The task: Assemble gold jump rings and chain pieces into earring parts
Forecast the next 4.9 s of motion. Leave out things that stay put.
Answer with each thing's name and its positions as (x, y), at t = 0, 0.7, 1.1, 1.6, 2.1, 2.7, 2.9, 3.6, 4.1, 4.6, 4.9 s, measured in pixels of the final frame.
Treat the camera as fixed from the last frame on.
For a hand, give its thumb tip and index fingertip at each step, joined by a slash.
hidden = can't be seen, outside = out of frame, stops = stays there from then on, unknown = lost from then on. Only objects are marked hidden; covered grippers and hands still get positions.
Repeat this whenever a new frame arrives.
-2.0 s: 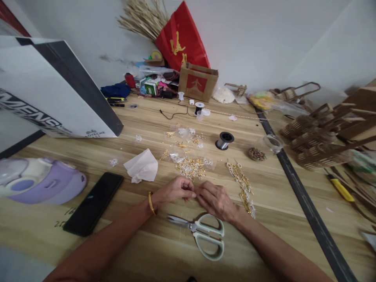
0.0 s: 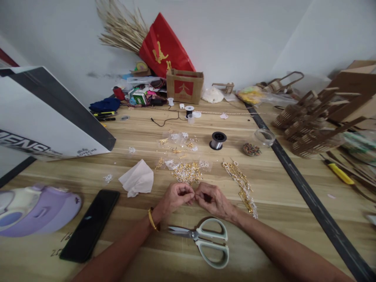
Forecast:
left hand: (198, 196)/(194, 197) (196, 197)/(194, 198) (197, 198)/(193, 198) (197, 197)/(192, 198) (192, 187)/(187, 189) (191, 184)/(187, 187) (193, 187)/(188, 190) (195, 193)/(194, 194) (194, 189)/(192, 194) (196, 196)/(195, 194) (197, 196)/(194, 195)

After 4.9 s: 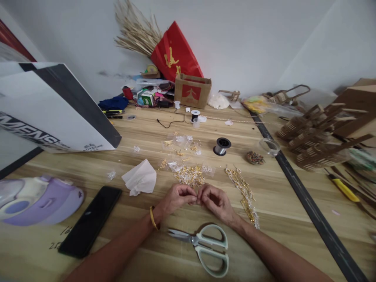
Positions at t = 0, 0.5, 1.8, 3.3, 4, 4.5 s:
pale green-handled scissors: (202, 244) (202, 244) (202, 244) (214, 247) (215, 211) (212, 209)
small gold earring piece: (197, 197) (196, 196) (198, 203) (192, 190) stops
left hand: (200, 201)/(197, 199) (196, 195)/(193, 199) (200, 207)/(199, 202) (193, 188)/(191, 187) (192, 190)/(192, 186) (193, 190)/(193, 190)
right hand: (204, 197)/(205, 205) (204, 198)/(204, 206) (208, 196)/(210, 201) outside/(205, 244) (209, 228)/(208, 200) (206, 218)/(204, 201)

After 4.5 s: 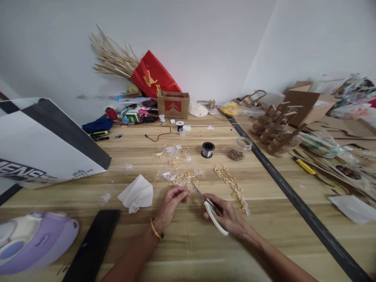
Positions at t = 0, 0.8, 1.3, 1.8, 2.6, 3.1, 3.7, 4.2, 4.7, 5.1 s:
pale green-handled scissors: (208, 206) (195, 193) (198, 195) (197, 194) (199, 191) (199, 191) (200, 199) (195, 199) (196, 199) (198, 211)
small gold earring piece: (188, 193) (192, 199) (193, 199) (193, 199) (191, 199) (188, 196) (182, 190) (180, 192) (180, 192) (176, 189)
left hand: (189, 193)/(189, 194) (197, 202)/(192, 205) (197, 203)/(195, 204) (197, 203)/(194, 204) (195, 201)/(191, 200) (190, 197)/(187, 197) (182, 190)/(179, 188) (183, 192)/(180, 189) (183, 191)/(180, 188) (179, 188)/(176, 186)
right hand: (204, 215)/(200, 201) (193, 198)/(192, 190) (195, 200)/(194, 191) (194, 199)/(194, 189) (196, 196)/(195, 188) (196, 194)/(196, 187) (196, 205)/(196, 195) (194, 206)/(192, 196) (194, 206)/(191, 197) (192, 219)/(191, 218)

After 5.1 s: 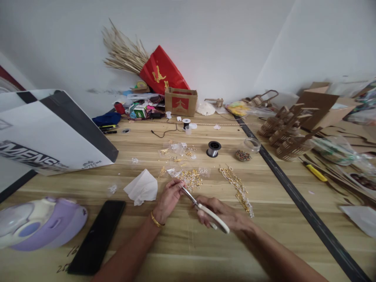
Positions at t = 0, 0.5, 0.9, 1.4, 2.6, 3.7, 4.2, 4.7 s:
pale green-handled scissors: (203, 208) (204, 207) (203, 205) (202, 204) (204, 235) stops
small gold earring piece: (182, 186) (182, 184) (185, 185) (187, 187) (187, 189) (198, 200) (196, 205) (192, 206)
left hand: (184, 184)/(181, 182) (183, 183)/(180, 181) (187, 185)/(184, 184) (189, 187)/(187, 186) (188, 186)/(188, 187) (199, 201)/(199, 204) (193, 206)/(192, 209) (188, 208)/(187, 211)
right hand: (197, 215)/(195, 214) (201, 202)/(203, 221) (199, 200)/(201, 216) (196, 201)/(198, 210) (203, 225)/(205, 224) (198, 199)/(202, 201) (201, 206)/(203, 212) (197, 207)/(198, 210)

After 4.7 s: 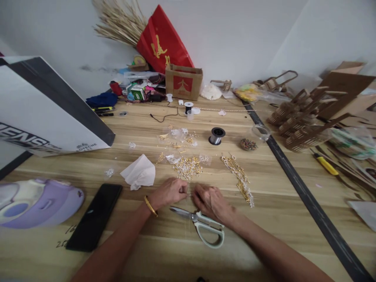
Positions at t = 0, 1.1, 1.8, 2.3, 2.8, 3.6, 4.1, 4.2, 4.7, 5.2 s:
left hand: (185, 195)/(184, 198) (180, 194)/(182, 196) (182, 195)/(182, 195) (184, 189)/(182, 193) (186, 187)/(182, 191) (195, 182)/(196, 169) (206, 198)/(207, 199) (205, 195)/(204, 198) (209, 202)/(206, 201) (203, 192)/(200, 201)
right hand: (195, 195)/(196, 197) (196, 197)/(194, 199) (195, 192)/(200, 198) (198, 189)/(199, 195) (212, 152)/(206, 145) (216, 180)/(218, 187) (214, 193)/(213, 198) (214, 191)/(212, 197) (213, 194)/(211, 199) (212, 197)/(207, 200)

